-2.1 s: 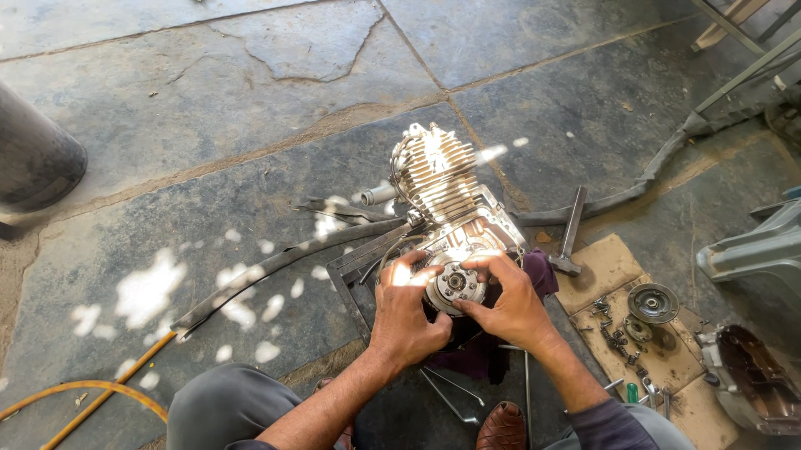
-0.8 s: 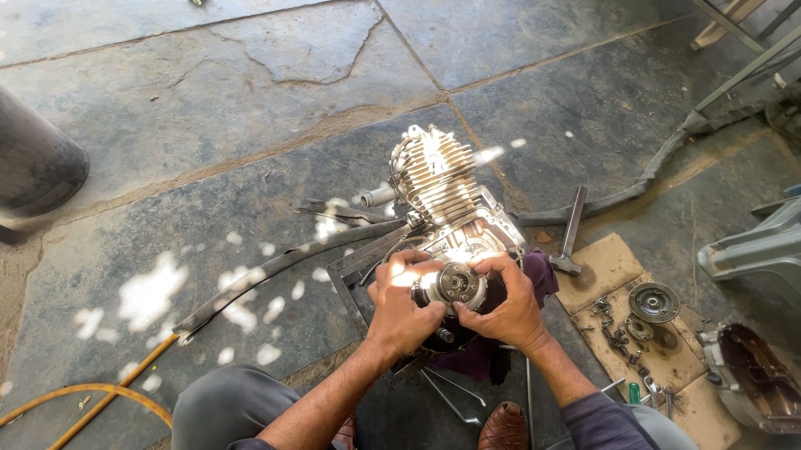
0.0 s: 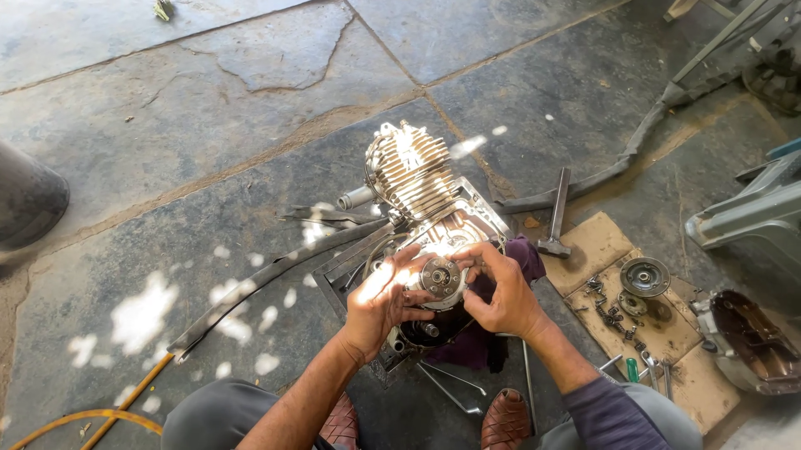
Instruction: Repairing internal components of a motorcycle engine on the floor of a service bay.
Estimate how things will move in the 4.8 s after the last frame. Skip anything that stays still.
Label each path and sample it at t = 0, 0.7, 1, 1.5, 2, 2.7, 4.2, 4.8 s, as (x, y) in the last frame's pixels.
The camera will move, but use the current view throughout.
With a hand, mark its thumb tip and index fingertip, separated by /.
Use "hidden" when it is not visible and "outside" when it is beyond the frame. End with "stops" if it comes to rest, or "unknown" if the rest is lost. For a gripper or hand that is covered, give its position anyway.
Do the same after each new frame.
T-handle socket wrench: (527, 373) (527, 373) (527, 373) (531, 357) (525, 354) (567, 348) (529, 294) (521, 290)
left hand: (392, 263)/(419, 247) (374, 255)/(414, 251) (372, 253)/(421, 254) (376, 252)/(425, 249) (384, 257)/(419, 251) (439, 299)/(427, 246) stops
right hand: (467, 292)/(459, 259) (546, 272)/(553, 261) (549, 342)/(554, 341) (492, 363)/(499, 359) (519, 371)/(536, 354) (571, 320)/(569, 323) (506, 293)/(515, 279) (505, 295)/(508, 276)

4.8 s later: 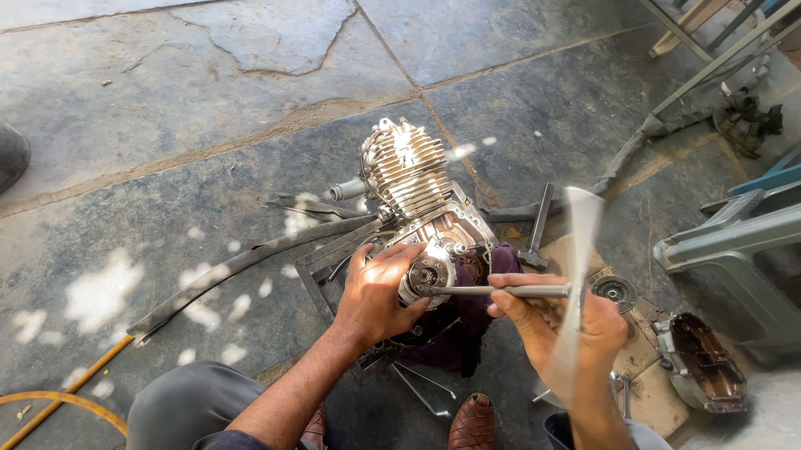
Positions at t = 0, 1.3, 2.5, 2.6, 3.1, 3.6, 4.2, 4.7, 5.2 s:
T-handle socket wrench: (531, 291) (527, 291) (515, 310) (517, 303) (523, 301) (526, 297) (527, 303) (526, 302) (520, 297)
right hand: (504, 297)/(509, 278) (503, 301)/(500, 280) (484, 308)/(502, 291) (492, 304)/(510, 289) (501, 298)/(511, 283) (502, 297)/(518, 281) (502, 297)/(514, 278) (510, 293)/(522, 283) (494, 297)/(503, 274)

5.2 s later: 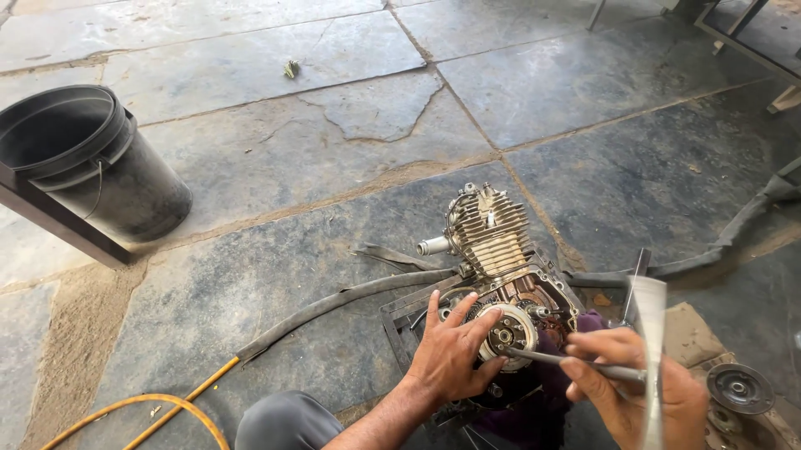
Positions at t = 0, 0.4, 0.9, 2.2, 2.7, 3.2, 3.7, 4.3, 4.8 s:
T-handle socket wrench: (601, 369) (598, 368) (590, 363) (617, 346) (611, 352) (598, 352) (603, 372) (612, 341) (608, 333)
left hand: (501, 359)/(495, 308) (503, 360)/(494, 308) (501, 360)/(495, 309) (489, 346)/(509, 309) (490, 358)/(507, 318) (490, 356)/(507, 317) (517, 345)/(510, 324) (527, 341)/(512, 317) (565, 343)/(557, 312)
right hand: (573, 366)/(583, 343) (577, 363)/(589, 354) (573, 363)/(590, 355) (603, 340)/(600, 319) (606, 358)/(592, 326) (605, 366)/(591, 342) (603, 380)/(592, 360) (605, 346)/(620, 329) (586, 341)/(584, 312)

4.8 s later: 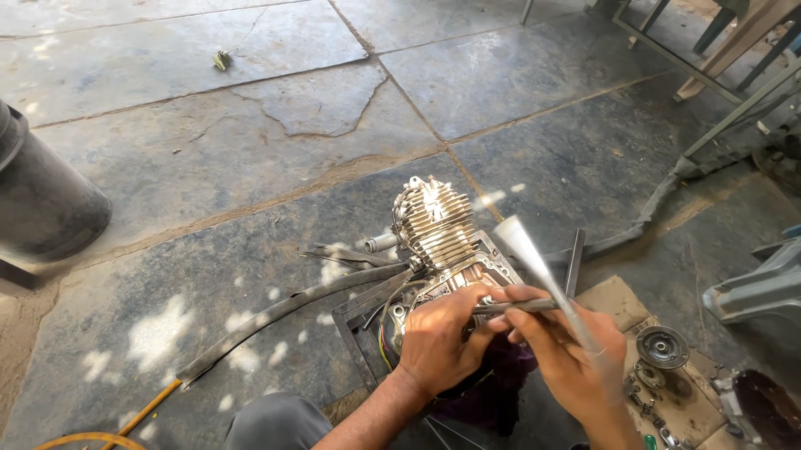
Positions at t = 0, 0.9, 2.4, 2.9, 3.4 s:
T-handle socket wrench: (536, 306) (509, 317) (514, 317) (558, 281) (476, 286)
left hand: (501, 320)/(491, 292) (483, 314)/(472, 302) (472, 321)/(470, 305) unknown
right hand: (517, 317)/(514, 289) (484, 323)/(489, 303) (479, 310)/(495, 298) (548, 317)/(507, 283) (462, 270)/(448, 288)

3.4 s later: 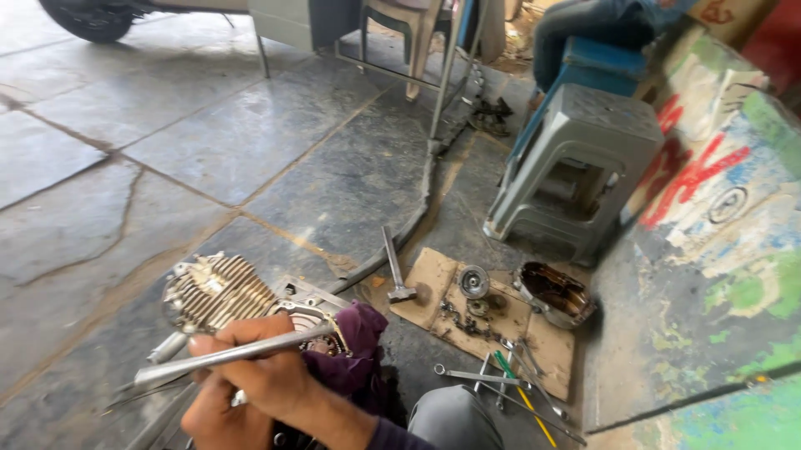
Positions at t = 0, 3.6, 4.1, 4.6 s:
T-handle socket wrench: (235, 354) hidden hidden (246, 370)

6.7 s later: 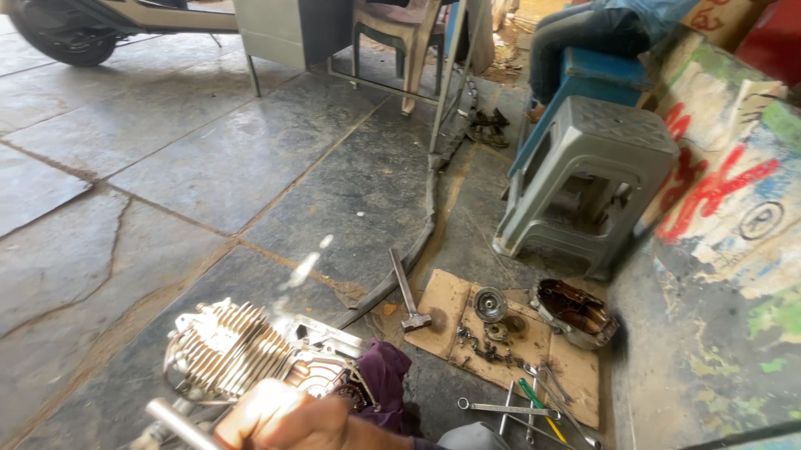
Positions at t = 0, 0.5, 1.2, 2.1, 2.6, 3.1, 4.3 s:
T-handle socket wrench: hidden outside (309, 414) outside (277, 443) (271, 371) (269, 401)

